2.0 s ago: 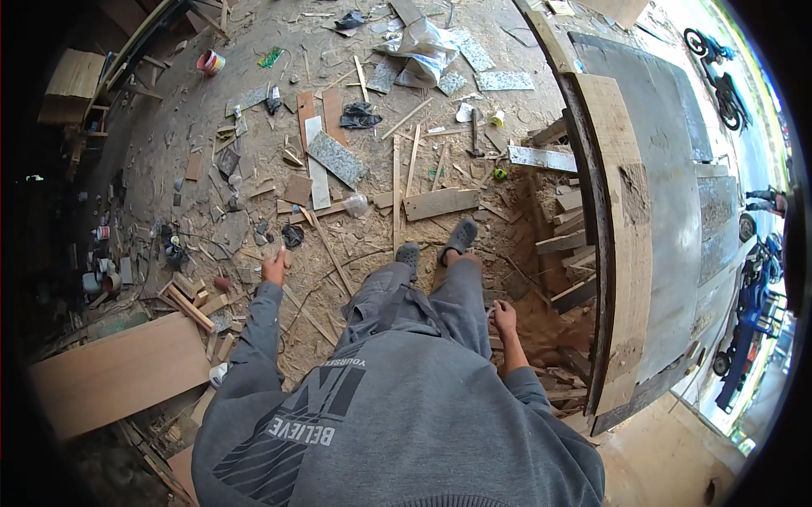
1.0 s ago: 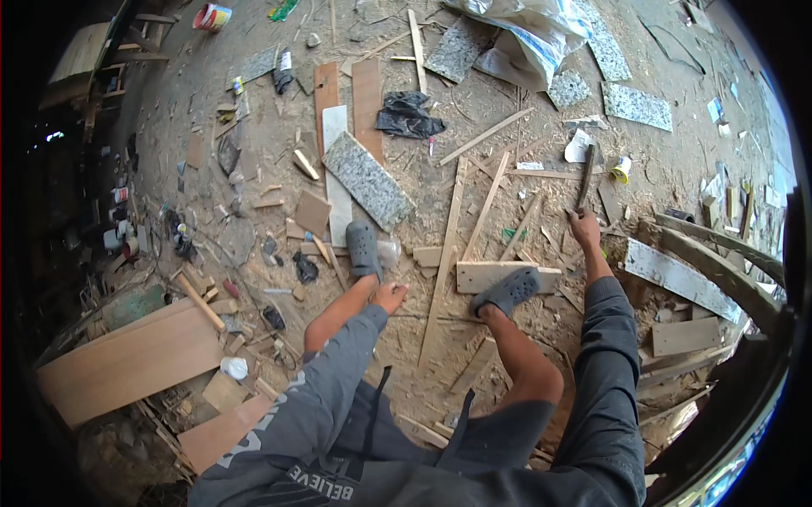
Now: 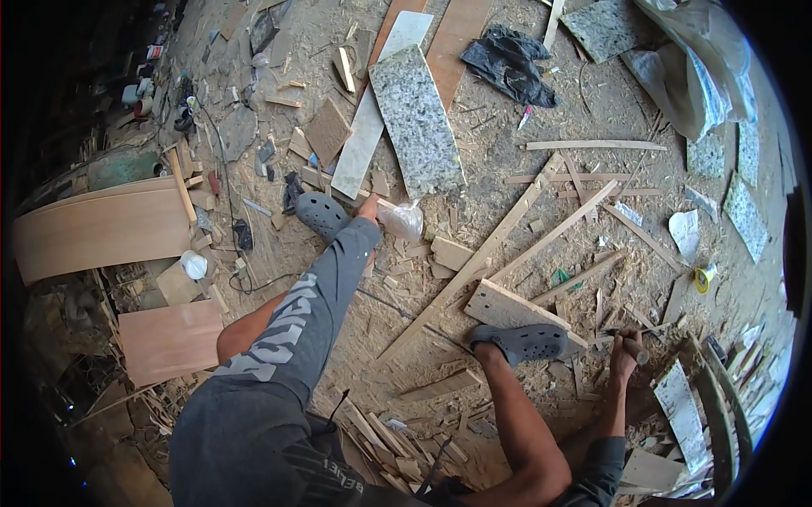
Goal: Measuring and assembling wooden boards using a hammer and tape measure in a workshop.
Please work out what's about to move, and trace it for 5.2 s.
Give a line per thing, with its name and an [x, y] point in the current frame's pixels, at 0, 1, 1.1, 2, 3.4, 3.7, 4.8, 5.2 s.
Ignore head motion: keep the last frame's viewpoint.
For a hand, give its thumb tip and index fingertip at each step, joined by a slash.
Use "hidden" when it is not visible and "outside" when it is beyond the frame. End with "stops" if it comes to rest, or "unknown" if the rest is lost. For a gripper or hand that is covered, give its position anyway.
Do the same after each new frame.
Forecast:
claw hammer: [629, 342] outside outside outside outside outside outside outside
narrow wooden strip: [351, 195] hidden hidden hidden hidden outside hidden hidden
right hand: [621, 333]/[623, 334] outside outside outside outside outside outside outside

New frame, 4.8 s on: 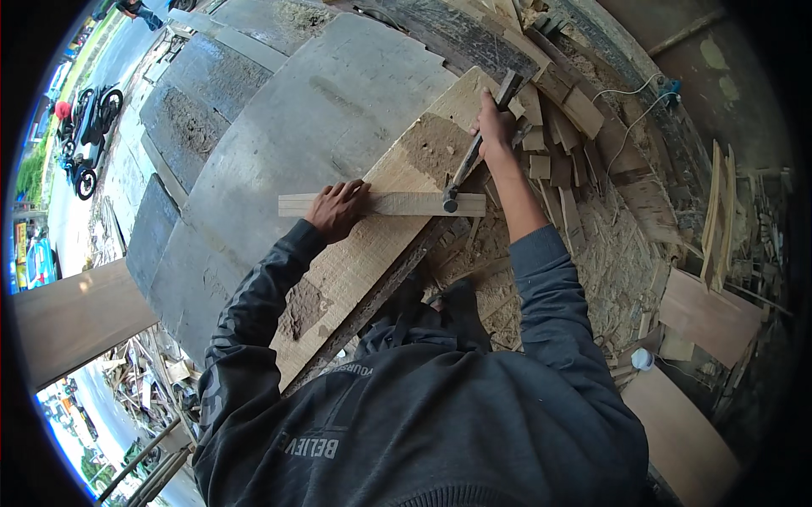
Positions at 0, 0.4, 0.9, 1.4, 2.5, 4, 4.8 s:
claw hammer: [480, 142] [465, 143] [468, 142] [460, 150] [460, 144] stops
narrow wooden strip: [381, 204] [380, 205] [379, 205] [379, 207] [378, 206] [381, 168] [379, 168]
left hand: [359, 218]/[368, 186] [373, 216]/[373, 178] [421, 218]/[426, 174] [422, 217]/[426, 174] [421, 220]/[426, 186] [417, 185]/[425, 155] [420, 185]/[425, 155]
right hand: [484, 91]/[483, 116] [471, 74]/[476, 99] [492, 62]/[485, 86] [484, 70]/[478, 92] [480, 67]/[474, 90] [494, 52]/[485, 68] [490, 57]/[478, 76]

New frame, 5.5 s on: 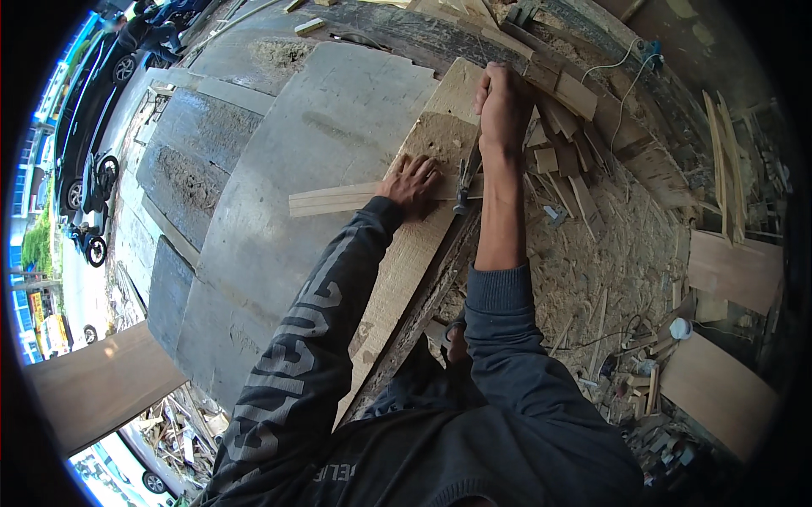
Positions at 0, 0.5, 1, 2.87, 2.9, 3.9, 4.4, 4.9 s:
claw hammer: [476, 155] [496, 287] [534, 419] [550, 382] [551, 384] [621, 385] [656, 372] [679, 361]
narrow wooden strip: [391, 193] [400, 188] [482, 383] hidden hidden hidden hidden hidden
wide wooden plank with dark patches: [403, 251] [403, 251] [403, 251] [403, 234] [408, 235] [667, 287] [710, 191] [723, 194]
left hand: [438, 202]/[439, 171] [439, 201]/[442, 172] [511, 396]/[516, 364] [346, 290]/[327, 279] [350, 291]/[334, 284] [607, 335]/[599, 319] [715, 179]/[702, 169] [735, 164]/[726, 158]
right hand: [486, 74]/[482, 90] [495, 324]/[495, 328] [549, 396]/[560, 378] [554, 373]/[558, 367] [556, 374]/[558, 369] [625, 385]/[622, 395] [613, 396]/[603, 406] [680, 362]/[677, 370]

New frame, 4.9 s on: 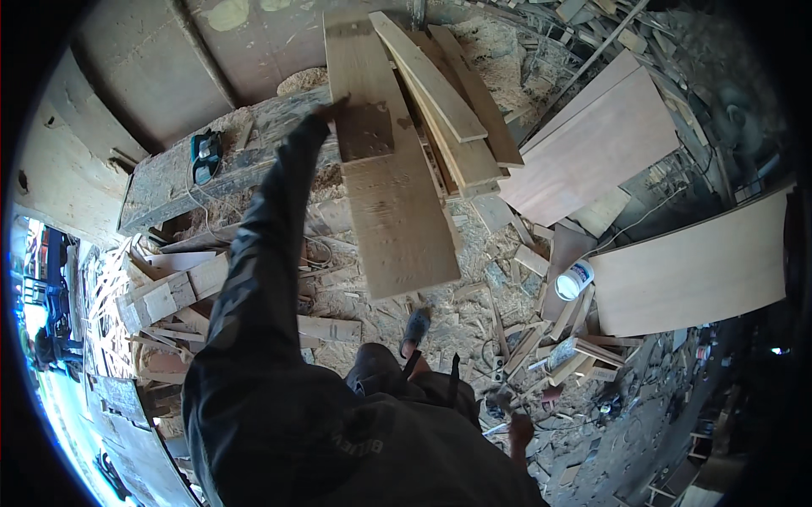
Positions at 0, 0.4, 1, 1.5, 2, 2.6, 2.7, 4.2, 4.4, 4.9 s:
claw hammer: [510, 411] [553, 302] [433, 151] [319, 340] [298, 419] [233, 497] outside hidden hidden hidden
wide wooden plank with dark patches: [384, 158] [382, 131] [362, 133] [362, 133] [362, 133] hidden hidden hidden hidden hidden
power strip: hidden hidden hidden hidden hidden hidden hidden [501, 364] [501, 364] [492, 345]
thin power cord with plug: hidden hidden hidden hidden hidden hidden hidden [485, 401] [485, 401] [470, 323]
left hand: [352, 100]/[341, 110] [397, 192]/[373, 168] [344, 290]/[348, 295] [439, 437]/[445, 443] [425, 425]/[425, 427] [428, 450]/[428, 442] [414, 443]/[413, 435] [463, 406]/[475, 394] [459, 376]/[473, 365] [491, 330]/[503, 321]
right hand: [509, 414]/[515, 421] [567, 320]/[558, 322] [476, 173]/[467, 178] [314, 324]/[311, 313] [286, 411]/[294, 404] [222, 481]/[230, 484] [213, 495]/[220, 498] [457, 464]/[458, 458] [496, 415]/[494, 410] [478, 337]/[475, 338]

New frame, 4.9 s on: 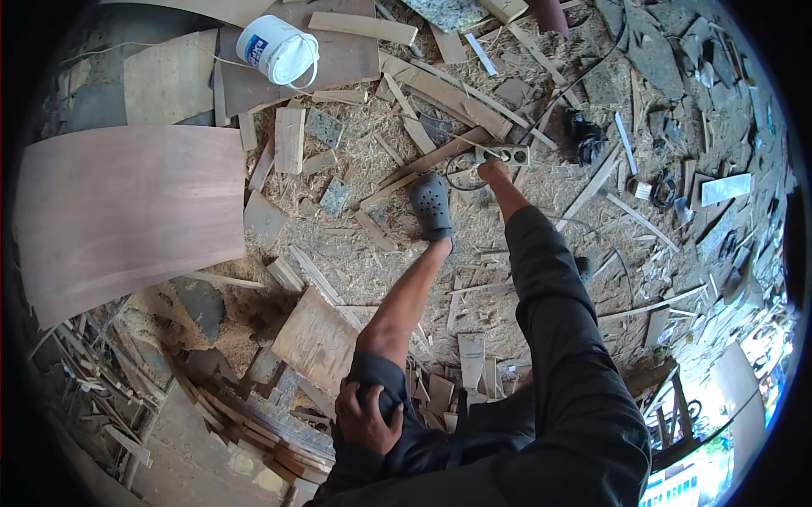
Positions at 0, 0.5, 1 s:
power strip: [502, 156] [532, 137] [497, 294]
thin power cord with plug: [467, 183] [508, 160] [555, 273]
left hand: [403, 407]/[384, 386] [405, 402]/[386, 381] [493, 435]/[475, 424]
right hand: [492, 161]/[496, 162] [522, 143]/[533, 159] [582, 283]/[583, 278]

